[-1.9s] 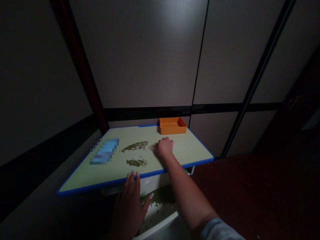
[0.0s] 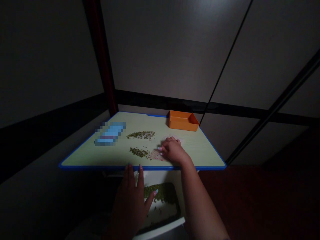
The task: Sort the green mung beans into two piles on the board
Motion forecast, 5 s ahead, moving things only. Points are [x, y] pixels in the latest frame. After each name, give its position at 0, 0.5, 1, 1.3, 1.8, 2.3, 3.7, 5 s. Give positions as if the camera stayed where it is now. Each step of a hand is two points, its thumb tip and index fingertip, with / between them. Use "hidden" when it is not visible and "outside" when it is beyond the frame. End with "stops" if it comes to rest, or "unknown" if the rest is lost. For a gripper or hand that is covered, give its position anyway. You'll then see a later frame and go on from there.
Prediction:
clear pinkish plastic scraper: [158, 154] [156, 157] [154, 159] [156, 157] [155, 160] [156, 156] [162, 146] [168, 142]
right hand: [161, 148]/[163, 152] [159, 151]/[162, 154] [156, 152]/[159, 156] [160, 151]/[162, 155] [157, 153]/[160, 157] [158, 151]/[161, 155] [166, 141]/[167, 144] [170, 140]/[172, 142]

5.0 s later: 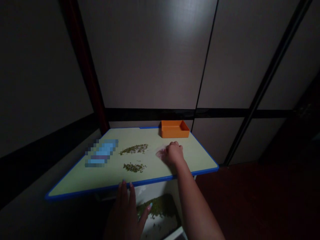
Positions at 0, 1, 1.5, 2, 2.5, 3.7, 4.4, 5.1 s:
clear pinkish plastic scraper: [162, 153] [153, 164] [155, 168] [156, 169] [157, 166] [155, 162] [158, 166] [155, 167]
right hand: [164, 151]/[166, 152] [157, 158]/[159, 161] [158, 161]/[161, 165] [159, 161]/[162, 166] [159, 160]/[162, 164] [159, 156]/[160, 159] [161, 160]/[164, 165] [158, 160]/[161, 165]

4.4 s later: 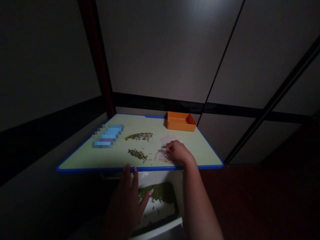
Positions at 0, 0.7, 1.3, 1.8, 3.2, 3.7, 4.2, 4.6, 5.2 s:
clear pinkish plastic scraper: [162, 155] [158, 155] [158, 158] [160, 153] [160, 150] [158, 153] [162, 150] [160, 146] [156, 147]
right hand: [165, 149]/[167, 154] [162, 149]/[164, 154] [161, 151]/[164, 157] [164, 148]/[166, 152] [163, 145]/[166, 147] [160, 148]/[162, 150] [165, 144]/[168, 146] [164, 142]/[167, 144] [159, 143]/[161, 145]

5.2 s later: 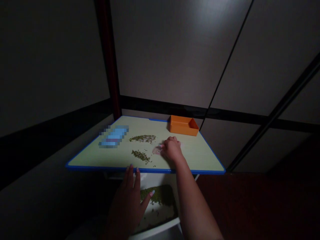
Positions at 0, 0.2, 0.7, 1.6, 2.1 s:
clear pinkish plastic scraper: [158, 149] [158, 152] [157, 151] [158, 154] [160, 156]

